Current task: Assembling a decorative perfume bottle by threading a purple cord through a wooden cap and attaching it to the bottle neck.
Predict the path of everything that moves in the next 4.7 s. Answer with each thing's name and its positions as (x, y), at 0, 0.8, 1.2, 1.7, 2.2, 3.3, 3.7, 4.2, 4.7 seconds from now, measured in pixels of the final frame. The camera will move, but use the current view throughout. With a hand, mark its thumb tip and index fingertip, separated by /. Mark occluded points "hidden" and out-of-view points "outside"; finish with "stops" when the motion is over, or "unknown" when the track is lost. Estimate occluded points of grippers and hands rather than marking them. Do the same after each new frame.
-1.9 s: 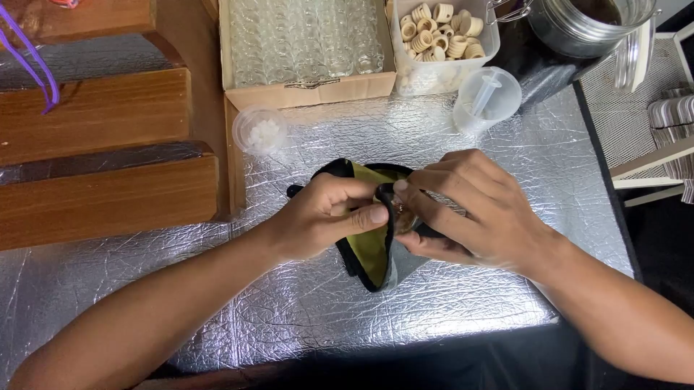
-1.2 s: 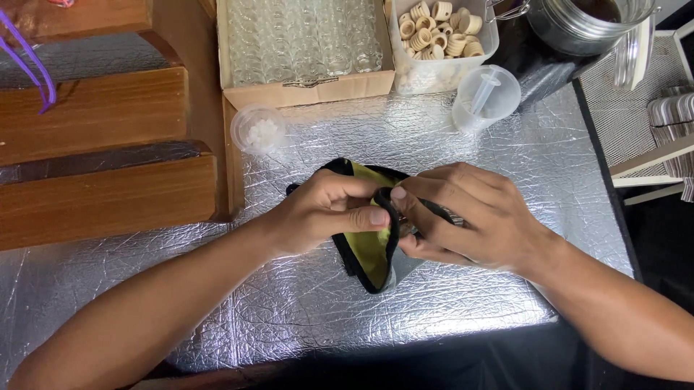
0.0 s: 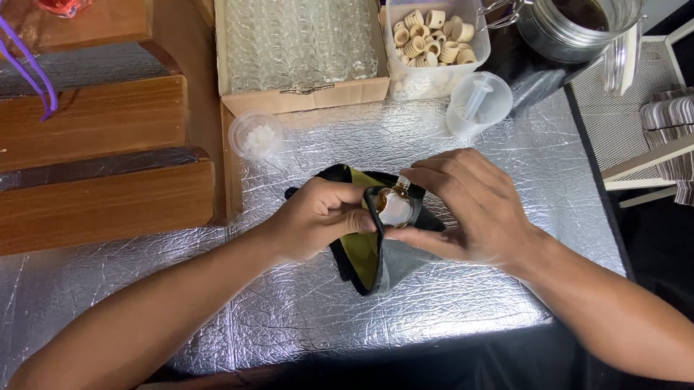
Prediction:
small glass bottle of amber perfume: (396, 206) (397, 193) (396, 199) (394, 198) (390, 191) (395, 192) (386, 187) (387, 198) (393, 196)
left hand: (378, 227)/(390, 218) (380, 214)/(385, 200) (389, 224)/(395, 198) (386, 225)/(394, 191) (387, 223)/(397, 188) (376, 200)/(391, 186) (385, 211)/(386, 193) (387, 224)/(380, 201) (374, 200)/(389, 184)
right hand: (385, 237)/(409, 178) (393, 214)/(408, 172) (392, 228)/(399, 182) (388, 230)/(395, 182) (390, 235)/(396, 181) (388, 217)/(397, 167) (391, 235)/(391, 175) (388, 238)/(386, 182) (390, 226)/(395, 174)

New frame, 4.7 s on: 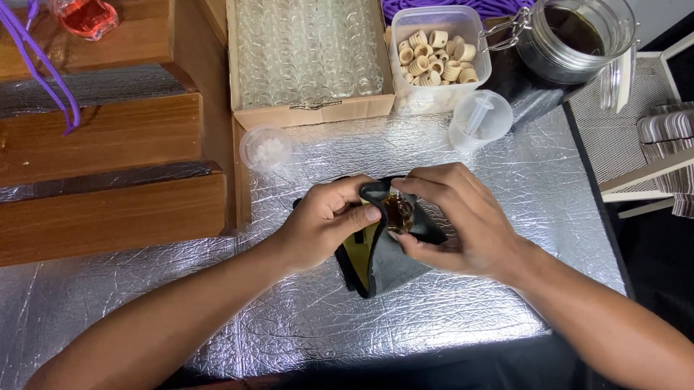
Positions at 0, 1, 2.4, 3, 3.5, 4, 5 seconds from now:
small glass bottle of amber perfume: (398, 210) (388, 209) (395, 207) (425, 168) (404, 147) (366, 141) (370, 141)
left hand: (380, 214)/(394, 198) (389, 235)/(404, 202) (386, 219)/(397, 204) (379, 227)/(394, 229) (398, 291)/(415, 220) (383, 284)/(415, 222) (332, 196)/(364, 185)
right hand: (395, 239)/(401, 189) (389, 237)/(393, 194) (408, 209)/(398, 184) (446, 164)/(443, 153) (411, 143)/(405, 132) (370, 139)/(356, 123) (399, 186)/(404, 168)

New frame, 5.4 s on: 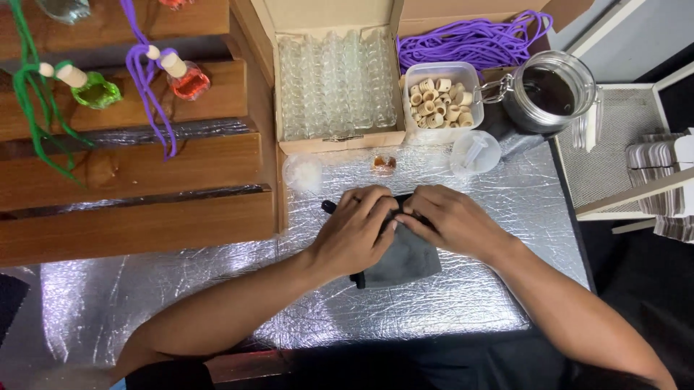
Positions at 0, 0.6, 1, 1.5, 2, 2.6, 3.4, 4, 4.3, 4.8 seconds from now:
small glass bottle of amber perfume: (384, 166) (384, 166) (384, 166) (384, 166) (384, 166) (384, 162) (388, 174) (398, 214) (379, 169) (389, 187)
grey and yellow cloth with black trim: (390, 241) (391, 240) (376, 248) (277, 293) (235, 298) stops
left hand: (395, 223)/(399, 209) (406, 233)/(399, 218) (393, 293)/(395, 226) (291, 333)/(314, 291) (369, 243)/(379, 239) (368, 168)/(379, 147) (384, 169)/(391, 139) (396, 203)/(415, 192) (371, 167)/(378, 145) (381, 183)/(391, 167)
right hand: (399, 216)/(410, 215) (408, 216)/(416, 215) (404, 216)/(412, 219) (400, 208)/(396, 206) (404, 195)/(404, 189) (397, 179)/(395, 157) (404, 175)/(395, 160) (418, 164)/(412, 155) (424, 154)/(419, 147) (444, 117)/(438, 109)

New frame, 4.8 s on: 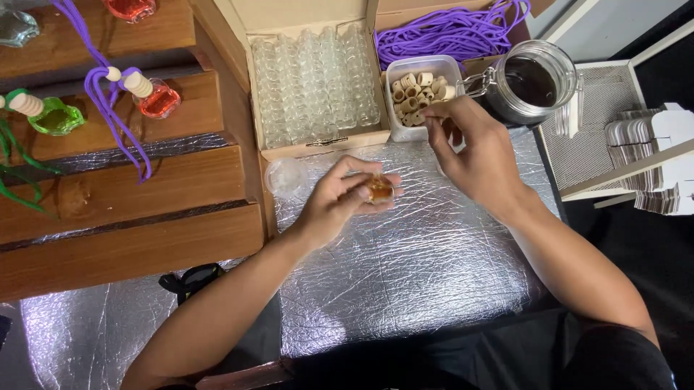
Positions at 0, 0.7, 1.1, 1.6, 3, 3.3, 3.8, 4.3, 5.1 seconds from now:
small glass bottle of amber perfume: (380, 188) (372, 178) (388, 202) (384, 202) (364, 183) (339, 164) (351, 176) (364, 190) (380, 217)
ribbed wooden cap: hidden hidden hidden (413, 153) (407, 174) stops
left hand: (371, 188)/(380, 170) (364, 179)/(368, 162) (381, 199)/(390, 187) (376, 199)/(389, 185) (358, 175)/(367, 158) (331, 163)/(334, 138) (347, 170)/(354, 146) (357, 180)/(370, 162) (377, 207)/(395, 193)
right hand: (431, 119)/(425, 111) (408, 107)/(407, 98) (409, 107)/(402, 91) (410, 166)/(405, 141) (409, 182)/(402, 162) (409, 184)/(404, 166) (408, 183)/(405, 164) (408, 188)/(416, 172) (405, 187)/(399, 165)

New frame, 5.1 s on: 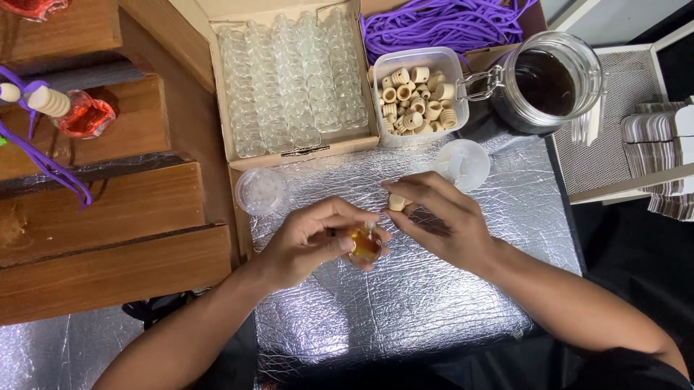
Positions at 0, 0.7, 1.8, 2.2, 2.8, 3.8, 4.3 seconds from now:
small glass bottle of amber perfume: (364, 244) (372, 274) (369, 264) (367, 239) (370, 282) (365, 246) (348, 211)
ribbed wooden cap: (397, 203) (394, 204) (398, 207) (400, 206) (393, 194) (377, 194) (375, 194)
left hand: (358, 242)/(380, 221) (367, 269)/(389, 257) (363, 259)/(387, 242) (355, 233)/(376, 216) (366, 272)/(388, 261) (355, 241)/(379, 222) (336, 211)/(350, 178)
right hand: (393, 210)/(385, 188) (390, 211)/(383, 195) (391, 214)/(392, 195) (389, 213)/(386, 198) (391, 209)/(394, 186) (377, 199)/(367, 190) (384, 194)/(377, 175)

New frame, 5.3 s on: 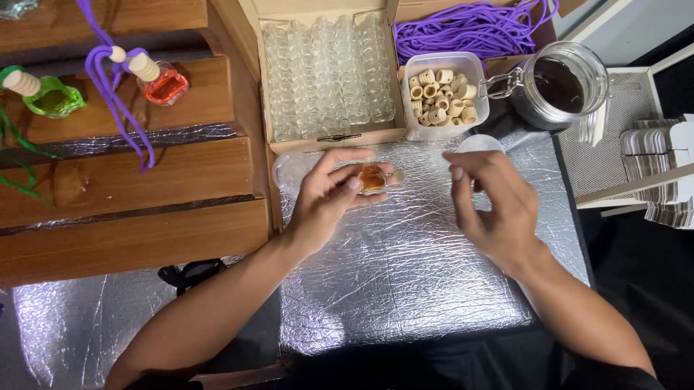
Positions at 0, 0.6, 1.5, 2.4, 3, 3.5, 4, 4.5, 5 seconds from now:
small glass bottle of amber perfume: (372, 179) (387, 212) (371, 188) (377, 186) (374, 178) (375, 178) (379, 182) (394, 208) (398, 236)
purple cord: hidden hidden (407, 52) (396, 223) (387, 224) (385, 228) (391, 217) (386, 240) (411, 193)
left hand: (361, 179)/(371, 152) (380, 212)/(396, 190) (364, 191)/(371, 167) (366, 186)/(379, 161) (366, 180)/(373, 154) (365, 182)/(374, 153) (368, 184)/(380, 152) (387, 203)/(406, 180) (391, 227)/(412, 210)
right hand: (459, 169)/(444, 161) (425, 49)/(434, 47) (416, 59)/(414, 52) (420, 231)/(421, 234) (405, 217)/(392, 209) (403, 223)/(388, 217) (398, 226)/(398, 213) (401, 248)/(405, 243) (407, 248)/(413, 245)

